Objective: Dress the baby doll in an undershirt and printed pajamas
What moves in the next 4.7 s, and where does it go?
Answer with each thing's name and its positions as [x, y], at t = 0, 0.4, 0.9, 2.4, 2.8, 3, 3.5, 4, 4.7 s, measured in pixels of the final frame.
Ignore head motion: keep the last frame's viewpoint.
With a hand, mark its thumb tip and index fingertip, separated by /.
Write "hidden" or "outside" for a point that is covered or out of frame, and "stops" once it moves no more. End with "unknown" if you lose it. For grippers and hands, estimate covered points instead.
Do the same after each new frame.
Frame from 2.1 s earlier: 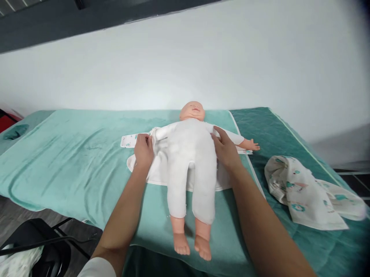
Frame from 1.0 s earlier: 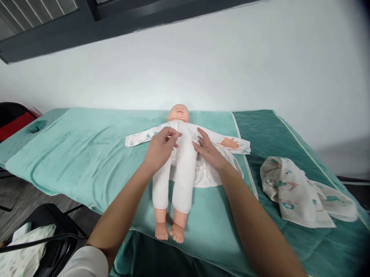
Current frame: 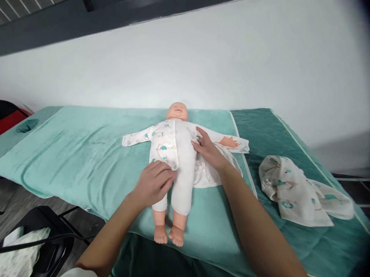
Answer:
baby doll: [177, 148] [177, 148] [177, 149] [167, 146] [168, 145] [168, 145] [167, 145] [168, 146] [169, 149]
printed pajama top: [180, 148] [180, 148] [186, 152] hidden [198, 148] [198, 148] [198, 149] [190, 148] [177, 147]
left hand: [171, 176]/[176, 177] [166, 170]/[167, 173] [194, 129]/[193, 123] [198, 134]/[199, 135] [199, 135]/[200, 136] [199, 137]/[200, 136] [201, 138]/[200, 138] [201, 137]/[202, 133] [190, 140]/[193, 125]
right hand: [191, 141]/[194, 127] [191, 142]/[194, 127] [234, 133]/[232, 130] unknown

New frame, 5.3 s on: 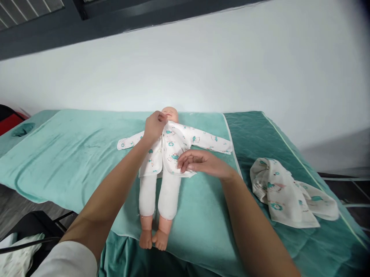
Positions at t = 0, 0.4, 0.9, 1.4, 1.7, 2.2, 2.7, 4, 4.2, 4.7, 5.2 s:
baby doll: [163, 153] [163, 153] [163, 153] [163, 153] [163, 153] [163, 153] [167, 156] [166, 155] [166, 155] [166, 154] [170, 143]
printed pajama top: [168, 148] [167, 149] [167, 149] [169, 151] [166, 152] [166, 152] [169, 153] [165, 153] [164, 151] [168, 151] [171, 141]
left hand: [164, 122]/[165, 119] [145, 149]/[148, 147] [142, 179]/[146, 173] [142, 175]/[143, 177] [140, 179]/[142, 171] [136, 171]/[138, 166] [148, 140]/[157, 142] [150, 140]/[159, 139] [151, 140]/[159, 139] [150, 139]/[158, 138] [155, 130]/[164, 130]
right hand: [186, 165]/[179, 162] [188, 160]/[183, 156] [189, 183]/[188, 173] [197, 181]/[198, 175] [188, 179]/[189, 162] [169, 184]/[161, 171] [168, 127]/[171, 128] [162, 132]/[162, 129] [163, 154]/[163, 139] [192, 146]/[187, 144] [188, 131]/[184, 131]

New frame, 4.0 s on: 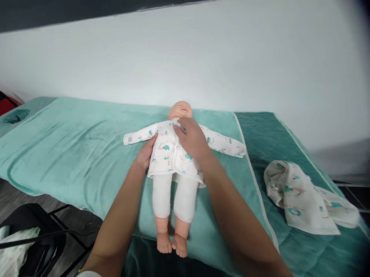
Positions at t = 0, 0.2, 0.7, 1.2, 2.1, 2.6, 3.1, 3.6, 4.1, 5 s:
baby doll: [177, 152] [177, 151] [178, 150] [181, 138] stops
printed pajama top: [177, 148] [177, 147] [178, 147] [181, 136] [181, 135] [179, 129] [181, 126] [182, 133] [182, 132] [169, 161]
printed pajama pants: [305, 199] [305, 199] [305, 199] [305, 199] [305, 199] [305, 199] [305, 199] [305, 199] [305, 199] [298, 190]
left hand: [160, 134]/[168, 134] [160, 134]/[168, 134] [160, 133]/[168, 133] [166, 123]/[175, 124] [132, 127]/[129, 125] [178, 152]/[174, 134] [168, 135]/[165, 136] [142, 133]/[136, 129] [158, 130]/[155, 125] [166, 191]/[174, 185]
right hand: [175, 126]/[175, 123] [177, 150]/[177, 134] [205, 143]/[200, 141] [201, 127]/[196, 126] [252, 135]/[255, 131] [179, 156]/[181, 146] [208, 137]/[209, 144] [229, 136]/[232, 134] [206, 138]/[211, 133] [278, 194]/[293, 181]

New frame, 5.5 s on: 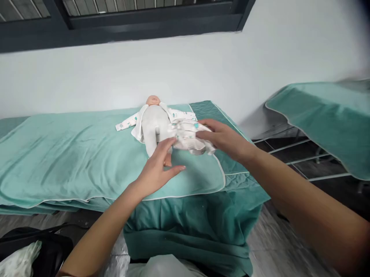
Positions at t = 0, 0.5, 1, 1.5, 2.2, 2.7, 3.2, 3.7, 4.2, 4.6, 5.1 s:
printed pajama pants: [191, 138] [162, 148] [141, 161] [132, 179] [150, 175] [153, 156] [151, 153] [151, 149] [158, 144] [161, 144] [160, 165]
left hand: [182, 166]/[177, 140] [154, 132]/[150, 136] [144, 102]/[142, 109] [100, 90]/[113, 113] [163, 152]/[151, 150] [151, 109]/[154, 120] [145, 116]/[151, 120] [156, 126]/[160, 123] [153, 115]/[160, 115] [163, 130]/[167, 131] [168, 145]/[166, 149]
right hand: [195, 133]/[191, 130] [163, 163]/[154, 122] [155, 143]/[140, 117] [169, 152]/[170, 146] [163, 113]/[175, 118] [157, 124]/[158, 135] [155, 144]/[156, 145] [157, 138]/[154, 143] [163, 122]/[158, 136] [167, 107]/[160, 115] [170, 156]/[164, 155]

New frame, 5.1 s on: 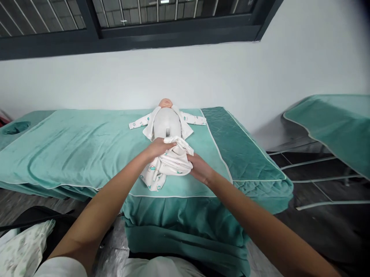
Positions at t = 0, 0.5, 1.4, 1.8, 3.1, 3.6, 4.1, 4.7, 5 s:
printed pajama pants: [169, 162] [171, 167] [170, 153] [167, 154] [165, 153] [165, 153] [168, 149] [169, 148] [174, 146]
left hand: [179, 144]/[175, 148] [178, 157]/[178, 157] [169, 135]/[171, 134] [172, 132]/[167, 133] [165, 124]/[161, 129] [168, 126]/[164, 129] [170, 133]/[168, 131] [166, 128]/[163, 129] [169, 135]/[168, 133]
right hand: [179, 154]/[173, 153] [179, 163]/[178, 158] [186, 138]/[186, 138] [185, 136]/[185, 135] [165, 137]/[165, 136] [165, 138]/[166, 137] [170, 123]/[169, 125] [168, 133]/[165, 132] [169, 126]/[169, 126]

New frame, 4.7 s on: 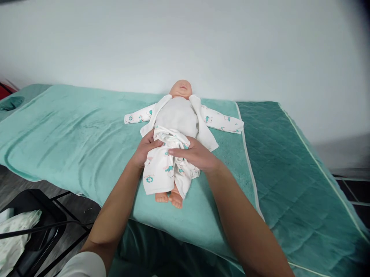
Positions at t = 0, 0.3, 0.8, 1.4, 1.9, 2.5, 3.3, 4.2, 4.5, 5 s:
printed pajama pants: [169, 161] [178, 160] [174, 161] [175, 188] [171, 188] [170, 184] [166, 167] [169, 166] stops
left hand: [165, 140]/[164, 136] [168, 153]/[170, 145] [164, 150]/[164, 144] [170, 211]/[168, 206] [154, 203]/[152, 199] [147, 186]/[145, 182] [149, 149]/[148, 142] [146, 121]/[146, 121] [154, 117]/[153, 117] [135, 118]/[131, 116]
right hand: [167, 152]/[163, 145] [171, 138]/[172, 135] [166, 145]/[167, 144] [171, 165]/[163, 163] [169, 167]/[167, 167] [168, 170]/[168, 169] [168, 155]/[168, 153] [206, 129]/[209, 126] [196, 131]/[201, 127] [206, 124]/[212, 129]

